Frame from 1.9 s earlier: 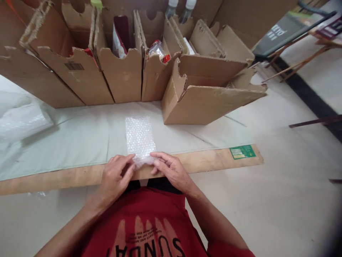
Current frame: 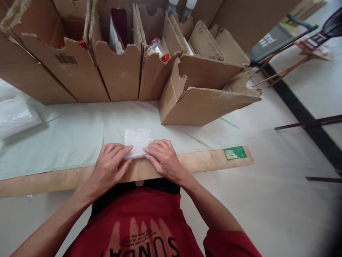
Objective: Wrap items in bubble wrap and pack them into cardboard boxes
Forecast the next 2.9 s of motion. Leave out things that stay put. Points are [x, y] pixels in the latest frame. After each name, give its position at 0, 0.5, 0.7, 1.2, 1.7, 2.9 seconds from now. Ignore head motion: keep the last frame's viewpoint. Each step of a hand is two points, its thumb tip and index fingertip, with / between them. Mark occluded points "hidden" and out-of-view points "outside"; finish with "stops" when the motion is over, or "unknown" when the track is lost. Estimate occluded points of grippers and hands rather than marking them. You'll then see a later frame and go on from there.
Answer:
small bubble wrap sheet: [137, 143] [137, 141] [137, 146] [168, 163] [249, 79] [217, 104]
cardboard box with red snack packets: [203, 95] [203, 95] [203, 95] [203, 95] [203, 95] [199, 110]
left hand: [129, 157]/[133, 147] [123, 151]/[122, 144] [133, 157]/[133, 149] [162, 165]/[168, 163] [190, 101]/[212, 86] [163, 133]/[157, 119]
right hand: [146, 154]/[141, 151] [144, 146]/[140, 142] [143, 150]/[141, 146] [167, 167]/[163, 159] [268, 73]/[260, 70] [216, 129]/[209, 114]

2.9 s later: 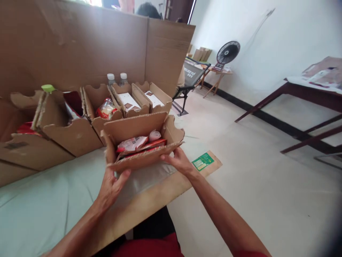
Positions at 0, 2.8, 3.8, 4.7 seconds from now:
cardboard box with red snack packets: [143, 145] hidden [167, 94] [167, 94]
cardboard box with white carton: [154, 99] [154, 99] [165, 119] [154, 149]
left hand: [120, 174]/[116, 161] [128, 183]/[130, 172] [125, 183]/[128, 174] [138, 177]/[131, 158]

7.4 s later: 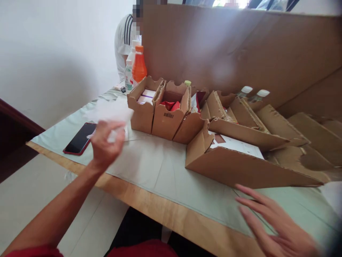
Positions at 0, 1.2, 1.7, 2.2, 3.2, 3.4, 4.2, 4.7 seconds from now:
cardboard box with white carton: [243, 158] [243, 158] [243, 158] [243, 158] [243, 158] [243, 158] [228, 159] [220, 151]
crumpled bubble wrap sheet: [111, 116] [165, 192] [135, 152] [111, 119] stops
long bubble wrap strip: hidden [114, 133] [114, 132] [155, 166] [188, 191] [203, 191] [205, 203] [198, 199]
left hand: [123, 130]/[123, 127] [160, 193]/[170, 172] unknown

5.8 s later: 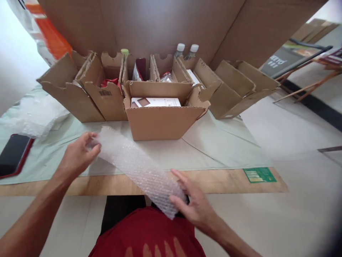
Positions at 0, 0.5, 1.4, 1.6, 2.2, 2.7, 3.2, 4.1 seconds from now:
long bubble wrap strip: [138, 169] [111, 159] [107, 174] [111, 159] [113, 155] [113, 154] [115, 153] [111, 167]
left hand: [100, 144]/[100, 139] [112, 127]/[109, 118] [70, 203]/[85, 215] [75, 198]/[77, 191] [101, 188]/[105, 180] [103, 174]/[102, 166] [104, 165]/[105, 159] [111, 176]/[114, 168]
right hand: [172, 196]/[168, 170] [134, 218]/[128, 194] [114, 202]/[103, 198] [116, 181]/[112, 170] [118, 188]/[112, 186] [118, 184]/[113, 178] [120, 175]/[116, 168] [120, 170]/[116, 165]

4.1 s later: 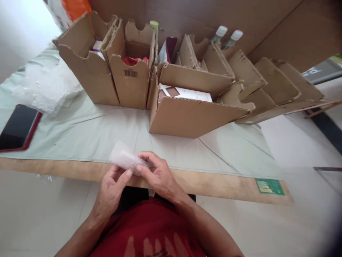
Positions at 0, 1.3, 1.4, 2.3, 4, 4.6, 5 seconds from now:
cardboard box with white carton: [193, 104] [193, 104] [193, 104] [176, 129] [295, 136] [277, 110] [266, 98]
long bubble wrap strip: [128, 159] hidden hidden [216, 121] [216, 121] hidden hidden
left hand: [129, 170]/[130, 159] [162, 148]/[166, 148] [162, 148]/[166, 148] [160, 157]/[150, 130] [231, 195]/[259, 176] [237, 163]/[254, 149] [235, 147]/[245, 134]
right hand: [139, 164]/[135, 158] [222, 99]/[219, 102] [221, 100]/[219, 106] [209, 148]/[218, 126] unknown

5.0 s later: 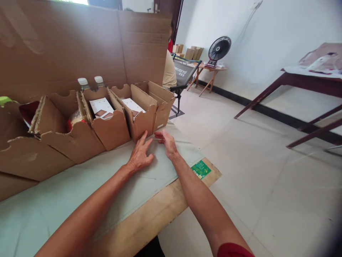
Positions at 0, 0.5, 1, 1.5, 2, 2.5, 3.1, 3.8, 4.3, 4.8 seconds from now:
cardboard box with white carton: [106, 118] [106, 118] [106, 118] [106, 118] [106, 118] [105, 119] [146, 171] [99, 178] [92, 183] [78, 180]
left hand: [151, 155]/[153, 140] [143, 186]/[149, 170] [130, 219]/[139, 203] [130, 220]/[138, 206] [130, 220]/[138, 206] [116, 205]/[122, 198] [110, 197]/[98, 164] [78, 221]/[80, 186] [84, 215]/[83, 202] [58, 218]/[54, 212]
right hand: [163, 128]/[155, 133] [155, 132]/[156, 128] [139, 118]/[141, 114] [140, 117]/[140, 114] [135, 116]/[134, 110] [110, 132]/[109, 128] [183, 211]/[188, 160] [87, 202]/[121, 172] [88, 214]/[100, 157] [101, 193]/[109, 174]

